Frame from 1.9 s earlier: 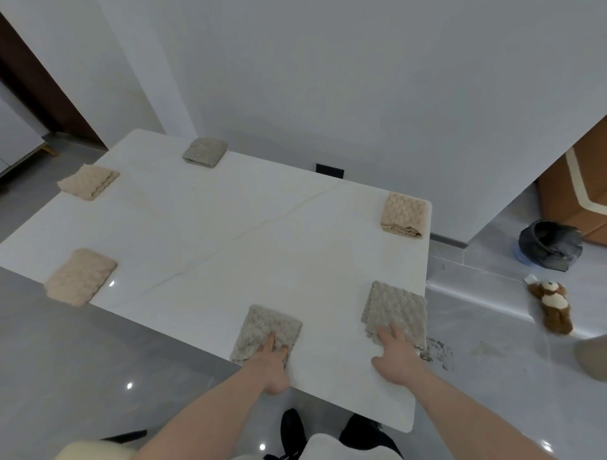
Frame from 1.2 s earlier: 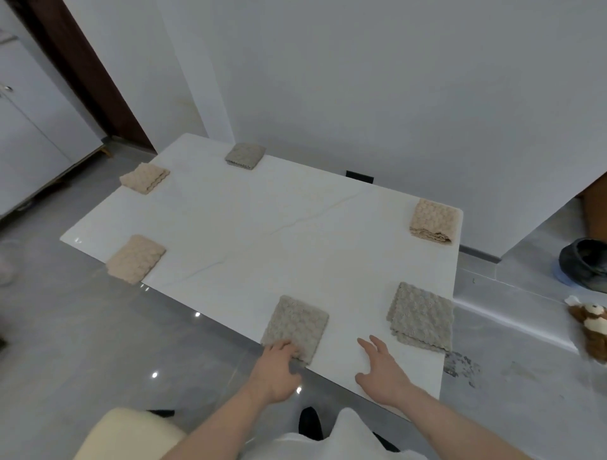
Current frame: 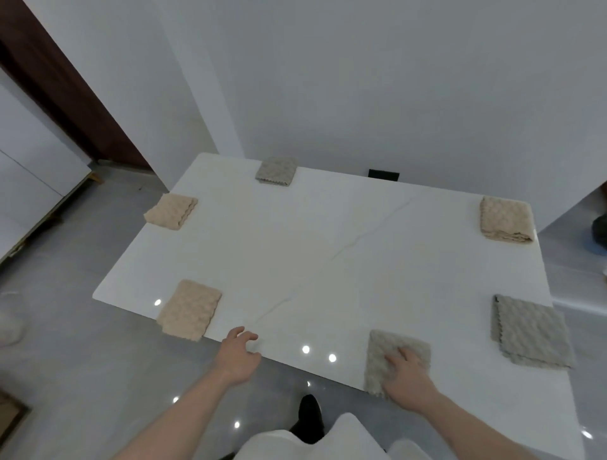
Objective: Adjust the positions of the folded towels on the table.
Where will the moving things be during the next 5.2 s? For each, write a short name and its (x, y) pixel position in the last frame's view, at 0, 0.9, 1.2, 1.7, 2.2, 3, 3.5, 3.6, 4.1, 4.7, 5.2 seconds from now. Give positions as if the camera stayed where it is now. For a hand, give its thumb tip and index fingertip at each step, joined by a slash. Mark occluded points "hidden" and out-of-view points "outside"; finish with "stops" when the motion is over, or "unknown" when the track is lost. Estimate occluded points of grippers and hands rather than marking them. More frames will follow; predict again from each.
gray folded towel: (533, 331) (533, 331) (533, 331) (533, 331) (533, 331) (533, 331) (533, 331) (533, 331) (522, 326) (516, 329) (519, 335)
left hand: (256, 355)/(256, 337) (201, 333)/(208, 325) (183, 259)/(188, 254) (176, 237)/(172, 224) (207, 260)/(214, 248) (365, 378)/(372, 358) (381, 389)/(387, 367) (378, 390)/(385, 364) (406, 371)/(393, 348) (469, 353)/(452, 330) (528, 353)/(516, 334)
right hand: (385, 381)/(385, 356) (248, 314)/(254, 298) (223, 291)/(232, 277) (236, 273)/(247, 261) (270, 300)/(281, 286) (406, 403)/(412, 379) (446, 393)/(452, 368) (465, 388)/(471, 362) (527, 353)/(526, 322) (559, 353)/(547, 327) (568, 358)/(565, 346)

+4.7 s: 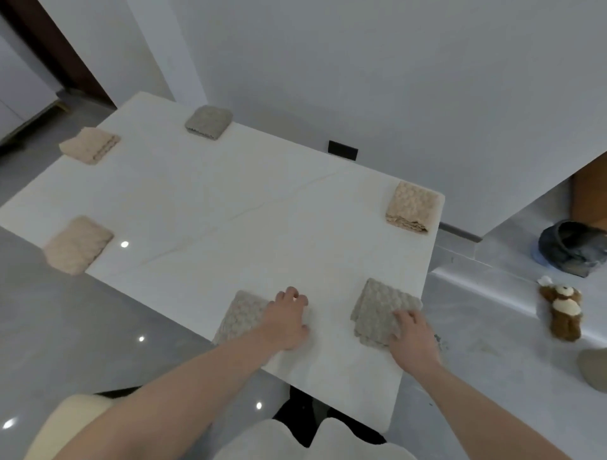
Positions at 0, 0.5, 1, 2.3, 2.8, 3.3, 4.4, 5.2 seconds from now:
gray folded towel: (386, 312) (390, 319) (383, 327) (374, 309) stops
beige folded towel: (413, 207) (413, 207) (413, 207) (371, 180) (374, 183) (376, 179) (372, 188) (372, 188)
left hand: (306, 323)/(304, 301) (364, 331)/(369, 314) (364, 292)/(370, 284) (356, 191)/(351, 183) (371, 204)/(370, 193) (361, 208)/(371, 186) (260, 347)/(262, 319) (230, 402)/(240, 364)
right hand: (392, 336)/(395, 312) (405, 343)/(413, 333) (418, 309)/(435, 297) (375, 194)/(379, 184) (387, 202)/(392, 192) (393, 205)/(390, 175) (370, 351)/(369, 321) (313, 388)/(313, 348)

